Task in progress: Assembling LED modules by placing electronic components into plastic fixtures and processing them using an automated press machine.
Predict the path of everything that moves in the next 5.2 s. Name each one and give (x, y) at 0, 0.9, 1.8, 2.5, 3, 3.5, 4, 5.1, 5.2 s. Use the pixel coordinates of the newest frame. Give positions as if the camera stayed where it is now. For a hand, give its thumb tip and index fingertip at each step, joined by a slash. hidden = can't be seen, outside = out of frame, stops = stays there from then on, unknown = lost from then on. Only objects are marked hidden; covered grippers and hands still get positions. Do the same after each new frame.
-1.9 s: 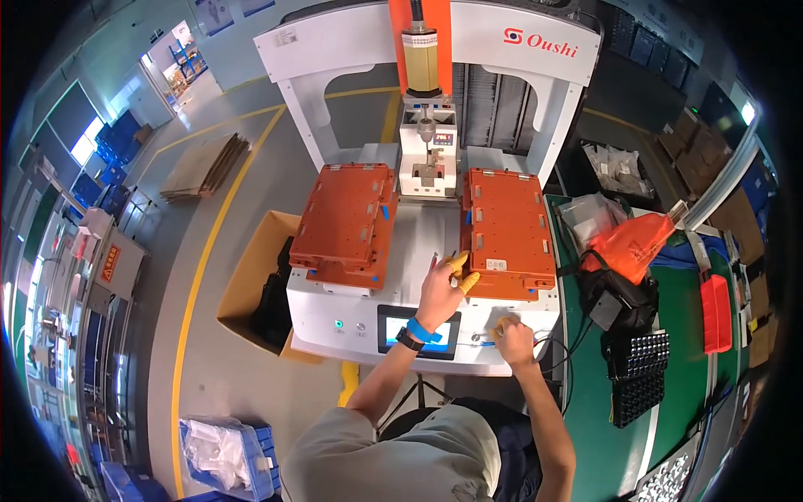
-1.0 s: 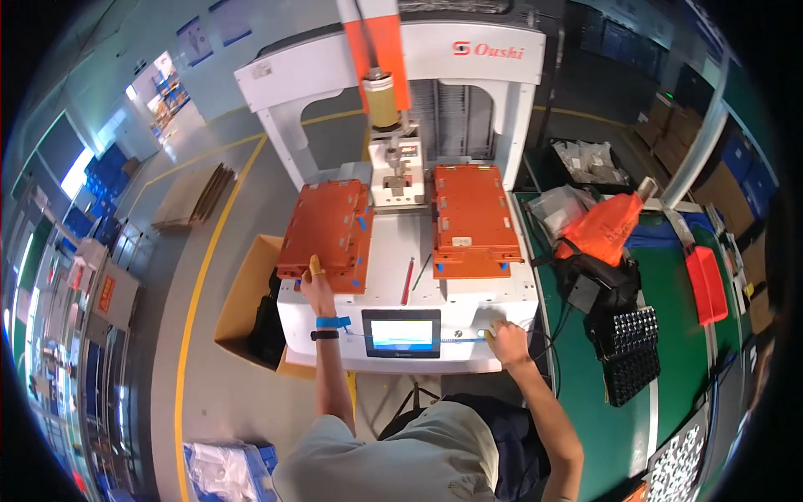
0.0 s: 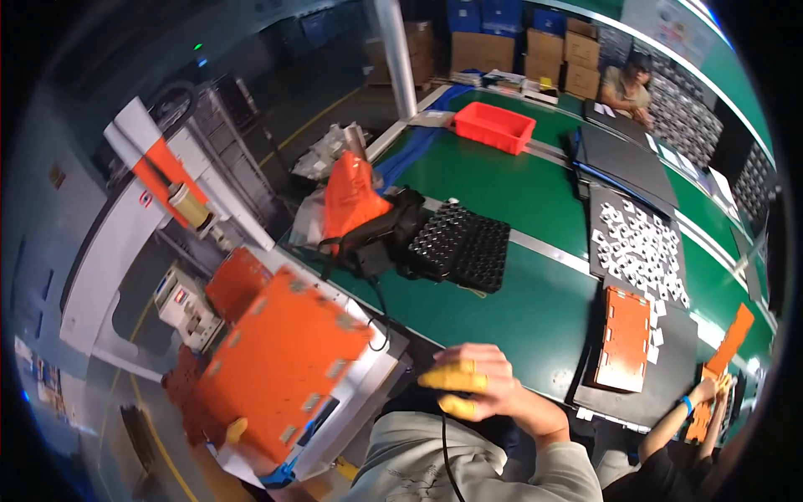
orange hinged fixture: (276, 364) (538, 301) (550, 316) (559, 291) (551, 280) stops
left hand: (231, 425)/(228, 395) (515, 326)/(513, 312) (502, 355)/(496, 334) (496, 363)/(487, 341) (495, 363)/(483, 341) (494, 366)/(482, 342) (490, 367)/(480, 343) (495, 364)/(484, 341) (497, 363)/(486, 341)
right hand: (433, 397)/(431, 379) (517, 365)/(535, 331) (528, 363)/(544, 339) (609, 252)/(618, 249) (579, 281)/(591, 284) (571, 307)/(574, 317) (569, 310)/(574, 319) (570, 304)/(567, 315) (571, 303)/(568, 314)

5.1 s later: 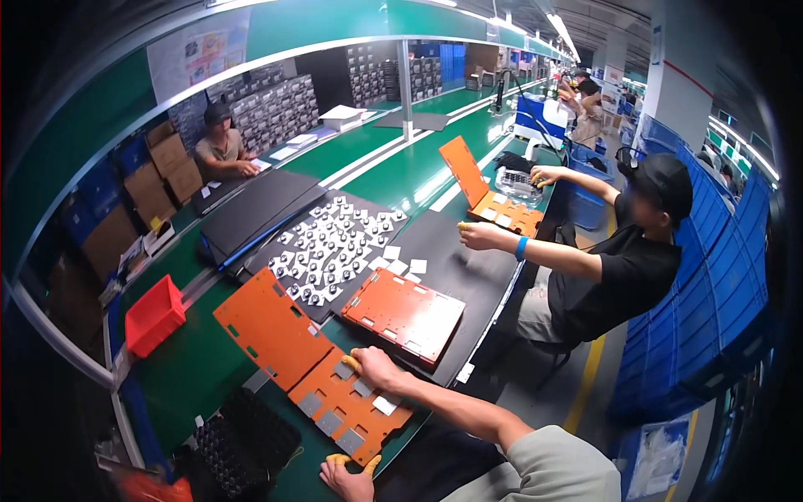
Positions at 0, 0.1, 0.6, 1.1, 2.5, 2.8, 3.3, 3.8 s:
square LED module: (363, 388) (363, 388) (363, 388) (363, 388) (363, 388) (362, 388) (348, 329) hidden
right hand: (344, 359)/(355, 363) (344, 357)/(355, 361) (346, 359)/(352, 359) (341, 358)/(353, 360) (355, 363)/(370, 363) (363, 379)/(379, 378) (360, 318)/(371, 320) (366, 223)/(368, 224)

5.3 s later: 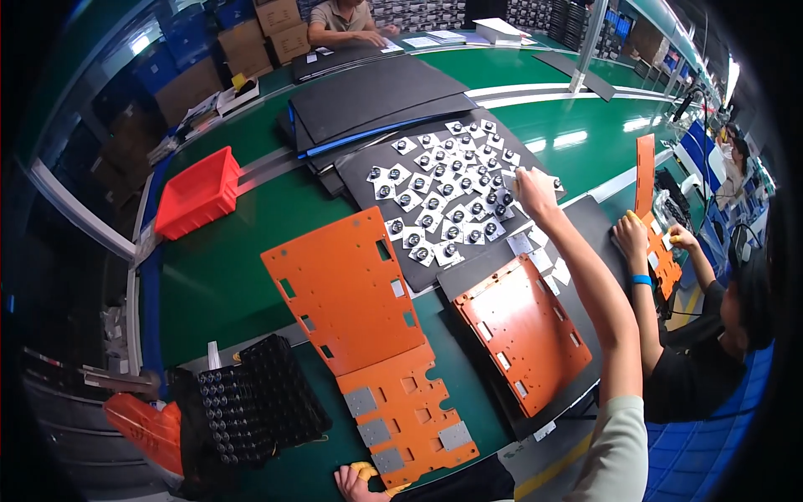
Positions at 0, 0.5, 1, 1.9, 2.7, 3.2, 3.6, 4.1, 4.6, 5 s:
square LED module: (454, 435) (454, 435) (454, 435) (468, 404) (525, 208) (527, 203) (523, 214) (521, 217) (537, 218) (533, 212)
left hand: (406, 480)/(376, 476) (406, 480)/(377, 475) (407, 479)/(375, 473) (427, 470)/(364, 443) (406, 464)/(350, 439) (406, 463)/(355, 438) (405, 463)/(356, 439) (405, 461)/(359, 438) stops
right hand: (514, 181)/(519, 182) (517, 193)/(517, 192) (518, 203)/(518, 201) (473, 399)/(487, 392) (519, 208)/(526, 200) (530, 203)/(534, 201) (526, 209)/(527, 206) (520, 219)/(530, 214) (535, 207)/(541, 206) (533, 204)/(536, 205)

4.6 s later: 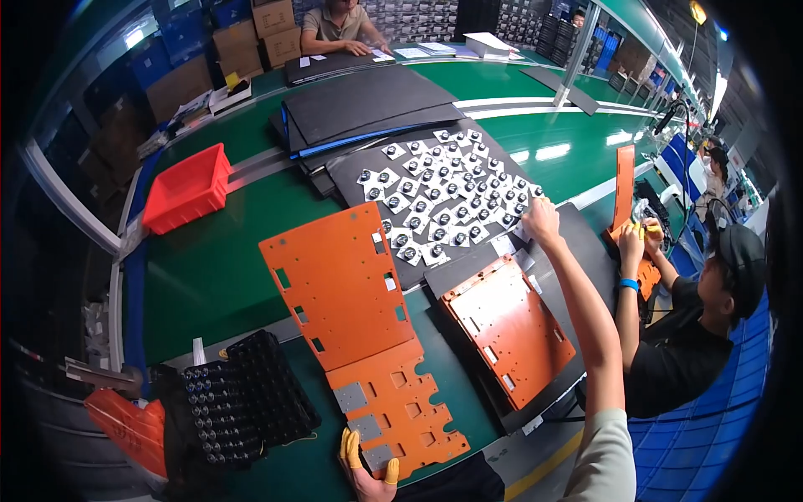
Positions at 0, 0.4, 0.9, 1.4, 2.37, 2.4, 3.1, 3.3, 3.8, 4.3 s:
square LED module: (523, 223) (519, 218) (522, 210) (490, 249) (388, 452) (382, 459) (392, 483) (393, 488) (399, 469) (514, 215)
left hand: (398, 458)/(354, 434) (397, 457)/(356, 435) (396, 457)/(357, 434) (395, 457)/(356, 435) (391, 490)/(370, 464) (388, 488)/(377, 465) outside/(393, 495) outside/(397, 496) (396, 487)/(411, 484) (331, 459)/(342, 450)
right hand: (521, 213)/(527, 213) (520, 210)/(522, 212) (513, 209)/(522, 200) (499, 254)/(517, 238) (404, 454)/(390, 429) (398, 464)/(382, 440) (421, 501)/outside (427, 500)/(429, 501) (411, 485)/(401, 471) (513, 213)/(513, 205)

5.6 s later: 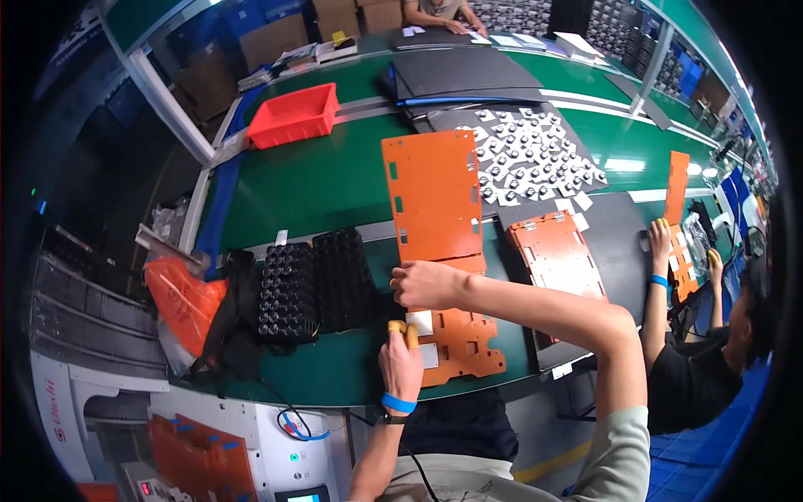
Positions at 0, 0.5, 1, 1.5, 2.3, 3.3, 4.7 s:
square LED module: (404, 291) (565, 195) hidden hidden hidden hidden hidden
square LED module: (419, 323) (395, 323) (423, 317) (452, 311) (481, 300) (599, 187) (600, 191)
square LED module: (428, 356) (378, 357) (398, 348) (418, 340) hidden hidden hidden
left hand: (412, 330)/(404, 328) (374, 328)/(387, 331) (404, 343)/(419, 341) (436, 323)/(453, 335) (476, 351)/(495, 382) (373, 305)/(400, 312) (375, 317)/(400, 324)
right hand: (410, 300)/(410, 294) (557, 192)/(557, 187) (590, 148)/(589, 142) (504, 211)/(505, 196) (506, 297)/(502, 297) (605, 172)/(612, 181) (596, 190)/(604, 193)

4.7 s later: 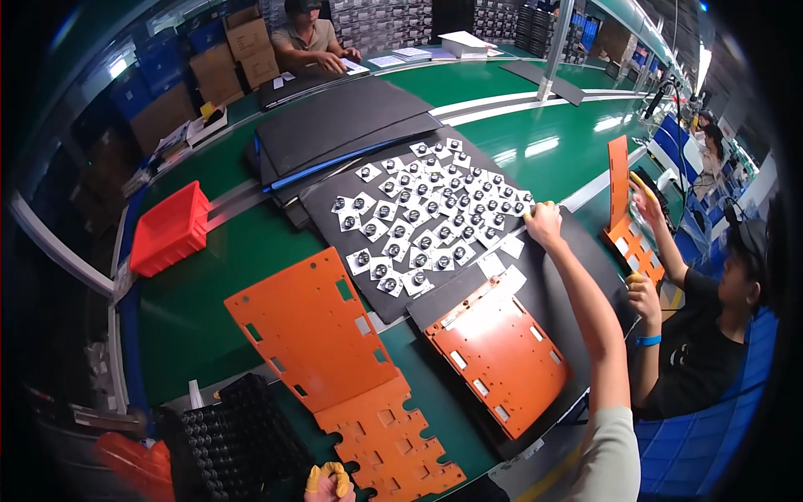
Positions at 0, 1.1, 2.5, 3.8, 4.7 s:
small white square board: hidden (546, 303) (455, 498) (310, 493) (308, 494)
left hand: (310, 466)/(339, 468) outside (443, 462)/(471, 455) (313, 481)/(306, 475) (312, 484)/(294, 492)
right hand: (523, 213)/(533, 211) (555, 312)/(555, 289) outside/(461, 492) outside (538, 401)/(575, 381)

